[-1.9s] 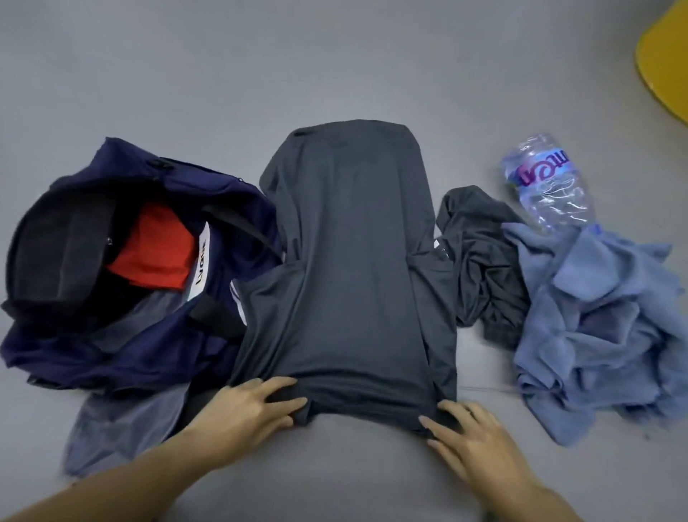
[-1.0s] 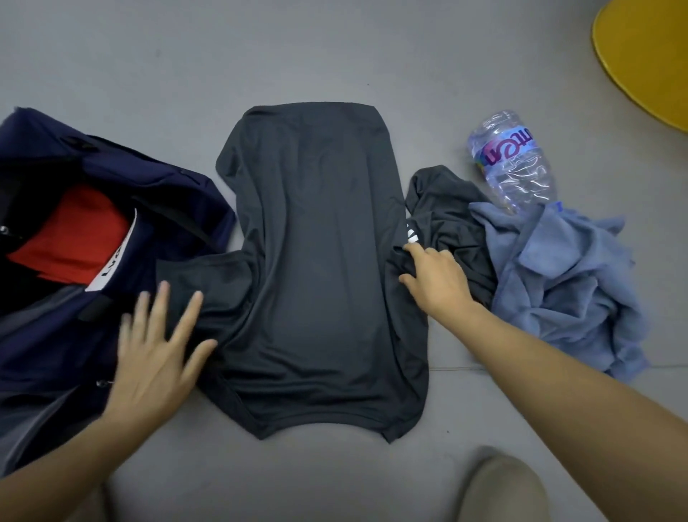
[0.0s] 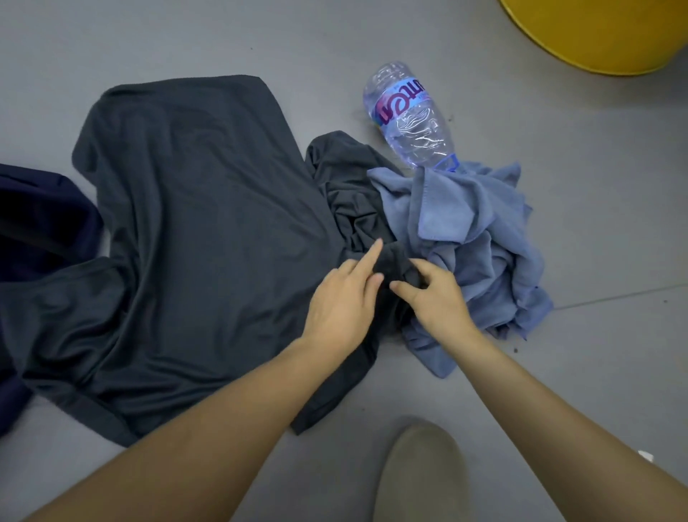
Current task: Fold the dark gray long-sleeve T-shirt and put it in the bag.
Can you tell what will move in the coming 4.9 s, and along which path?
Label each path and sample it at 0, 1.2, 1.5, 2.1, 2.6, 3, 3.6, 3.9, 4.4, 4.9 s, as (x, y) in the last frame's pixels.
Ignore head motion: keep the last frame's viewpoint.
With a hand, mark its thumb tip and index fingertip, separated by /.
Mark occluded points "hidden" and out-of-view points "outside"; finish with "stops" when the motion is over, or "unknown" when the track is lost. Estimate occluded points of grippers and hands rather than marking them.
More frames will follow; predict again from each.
dark gray T-shirt: (210, 253) (197, 254) (207, 249) (209, 243) (206, 259) (193, 265) (193, 277) (157, 296) (187, 257) (210, 249)
left hand: (376, 273)/(376, 235) (282, 297)/(268, 261) (274, 279)/(272, 278) (275, 269)/(278, 271) (274, 343)/(285, 303) (77, 350)/(92, 297) outside outside (155, 361)/(170, 332) (156, 371)/(162, 327)
right hand: (391, 281)/(391, 267) (255, 360)/(243, 332) (307, 359)/(298, 335) (344, 340)/(328, 329) (323, 331)/(301, 302) (263, 311)/(249, 278) (94, 279)/(84, 261) (82, 292)/(87, 281) (207, 267)/(188, 264) (204, 317)/(188, 287)

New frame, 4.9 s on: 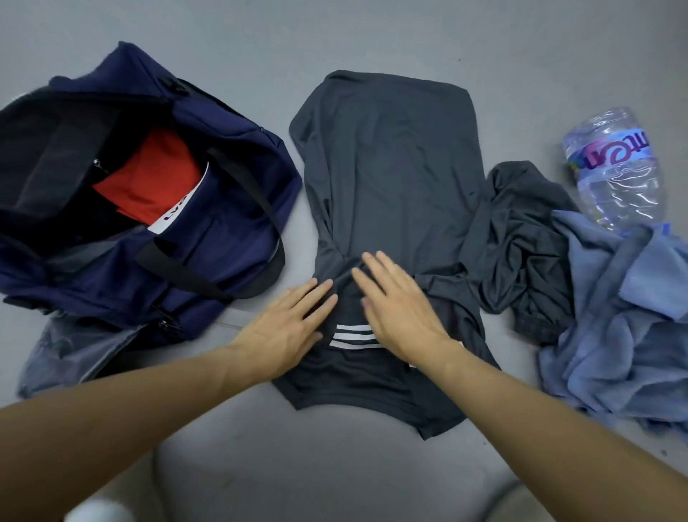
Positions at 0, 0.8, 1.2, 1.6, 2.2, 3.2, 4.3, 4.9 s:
dark gray T-shirt: (392, 242) (385, 251) (390, 240) (393, 242) (391, 235) (381, 259) (372, 270) (374, 288)
left hand: (315, 333)/(327, 296) (301, 404)/(315, 342) (285, 383)/(321, 339) (295, 366)/(329, 330) (293, 374)/(332, 342) (312, 272)/(314, 287) (311, 335)/(322, 291) (307, 355)/(321, 316)
right hand: (370, 302)/(361, 269) (444, 441)/(432, 386) (426, 421)/(421, 367) (446, 417)/(428, 366) (442, 409)/(423, 364) (440, 343)/(442, 356) (419, 354)/(416, 307) (422, 402)/(423, 355)

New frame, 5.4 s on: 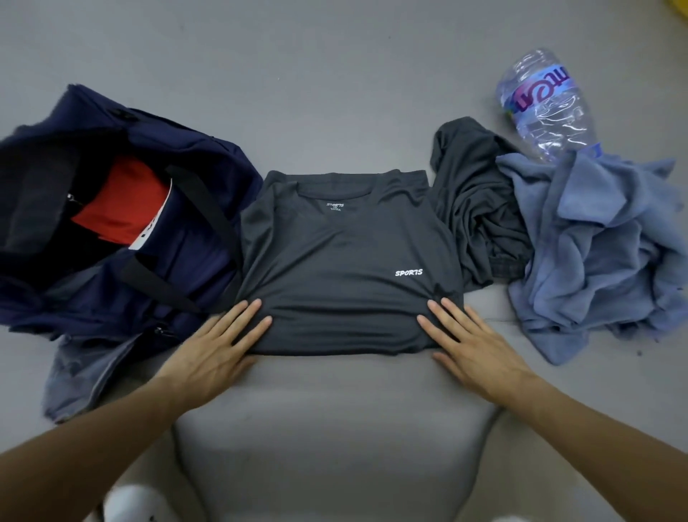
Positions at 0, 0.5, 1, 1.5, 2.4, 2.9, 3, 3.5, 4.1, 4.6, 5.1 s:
dark gray T-shirt: (346, 267) (350, 260) (351, 260) (340, 259) (341, 282) (364, 273) (360, 273) (331, 238) (330, 236) (331, 228) (325, 232)
left hand: (254, 356)/(262, 317) (271, 348)/(278, 310) (256, 325)/(268, 307) (240, 237)/(249, 229) (323, 239)/(325, 235) (369, 238)/(379, 209) (365, 241)/(366, 205) (293, 332)/(309, 305) (307, 341)/(319, 290) (297, 319)/(312, 290) (308, 281)/(304, 259)
right hand: (438, 348)/(428, 315) (443, 341)/(430, 316) (437, 336)/(427, 325) (432, 241)/(427, 248) (380, 349)/(381, 322) (381, 366)/(368, 325) (383, 375)/(368, 331) (364, 342)/(346, 320) (359, 333)/(342, 309) (361, 293)/(345, 289) (353, 295)/(359, 290)

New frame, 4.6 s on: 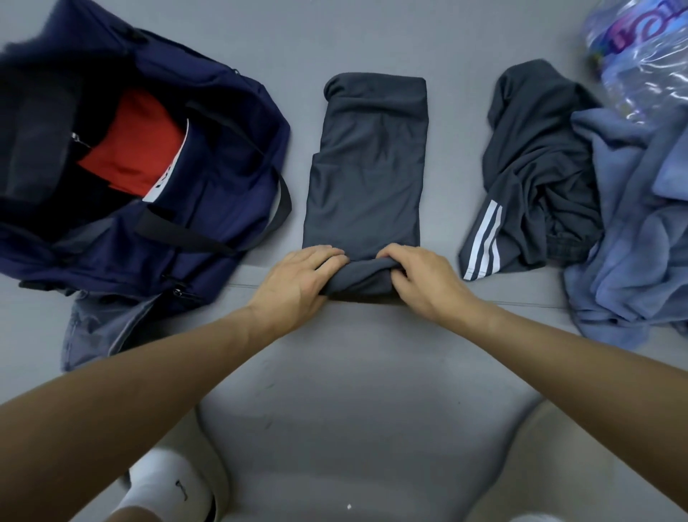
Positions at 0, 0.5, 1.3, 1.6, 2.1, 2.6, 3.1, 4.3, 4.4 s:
dark gray T-shirt: (368, 192) (361, 196) (358, 203) (357, 197) (365, 215) (364, 220) (361, 219) (357, 239) (353, 236)
left hand: (324, 291)/(342, 260) (339, 251)/(336, 226) (344, 301)/(349, 247) (326, 285)/(345, 239) (335, 236)/(332, 212) (339, 242)/(321, 217) (344, 290)/(348, 231) (346, 220)/(328, 197) (338, 207)/(316, 176)
right hand: (397, 269)/(380, 262) (388, 269)/(395, 264) (376, 294)/(371, 239) (385, 267)/(370, 234) (389, 251)/(392, 235) (367, 296)/(357, 250) (382, 284)/(369, 233) (362, 245)/(350, 204) (362, 230)/(352, 194)

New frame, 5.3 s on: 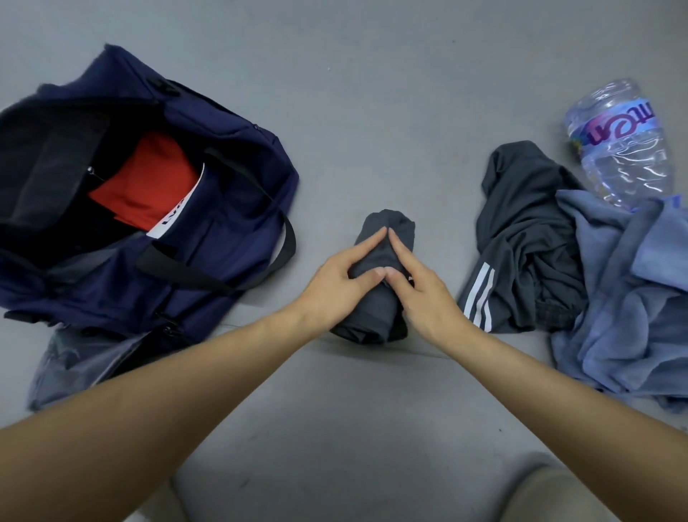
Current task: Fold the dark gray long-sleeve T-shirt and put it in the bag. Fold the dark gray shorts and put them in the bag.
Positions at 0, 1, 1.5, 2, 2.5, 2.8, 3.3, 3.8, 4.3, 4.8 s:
dark gray T-shirt: (378, 280) (124, 182) (104, 192) (113, 196) (120, 187) stops
dark gray shorts with white stripes: (525, 238) (525, 238) (525, 238) (525, 238) (525, 238) (525, 238) (525, 238) (529, 240) (528, 245) (501, 214)
left hand: (384, 268)/(385, 227) outside outside outside (38, 237)/(13, 177) (215, 244)/(220, 187) (464, 253)/(503, 195) (456, 297)/(473, 248) (449, 294)/(466, 252) (458, 279)/(445, 232)
right hand: (385, 266)/(385, 225) (95, 163)/(91, 121) (66, 203)/(63, 144) (71, 220)/(86, 157) (95, 223)/(87, 166) (315, 230)/(313, 178) (516, 283)/(530, 225) (488, 294)/(498, 253) (491, 275)/(480, 268) (476, 205)/(464, 194)

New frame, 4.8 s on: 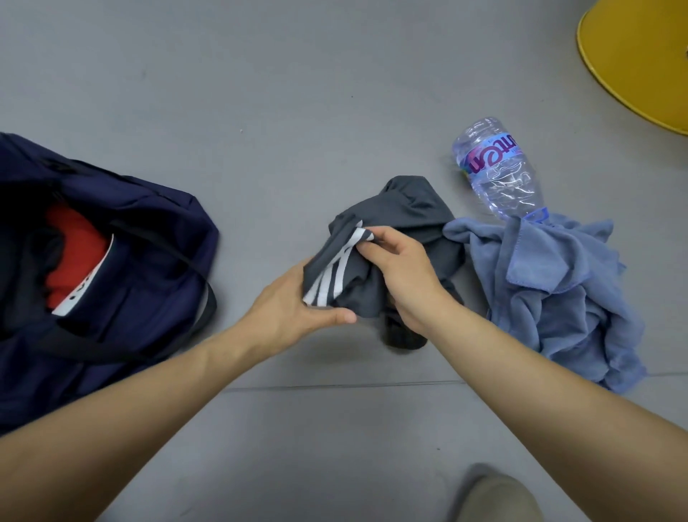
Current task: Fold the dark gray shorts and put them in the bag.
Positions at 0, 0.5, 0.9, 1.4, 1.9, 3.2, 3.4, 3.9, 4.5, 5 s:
dark gray shorts with white stripes: (387, 248) (352, 250) (365, 257) (336, 266) (68, 20) hidden hidden hidden (210, 205) outside
left hand: (354, 313)/(341, 270) (256, 276)/(262, 267) (311, 332)/(326, 291) (321, 277)/(328, 228) unknown
right hand: (362, 243)/(351, 235) (360, 299)/(353, 291) (393, 355)/(378, 304) (339, 270)/(325, 223) unknown

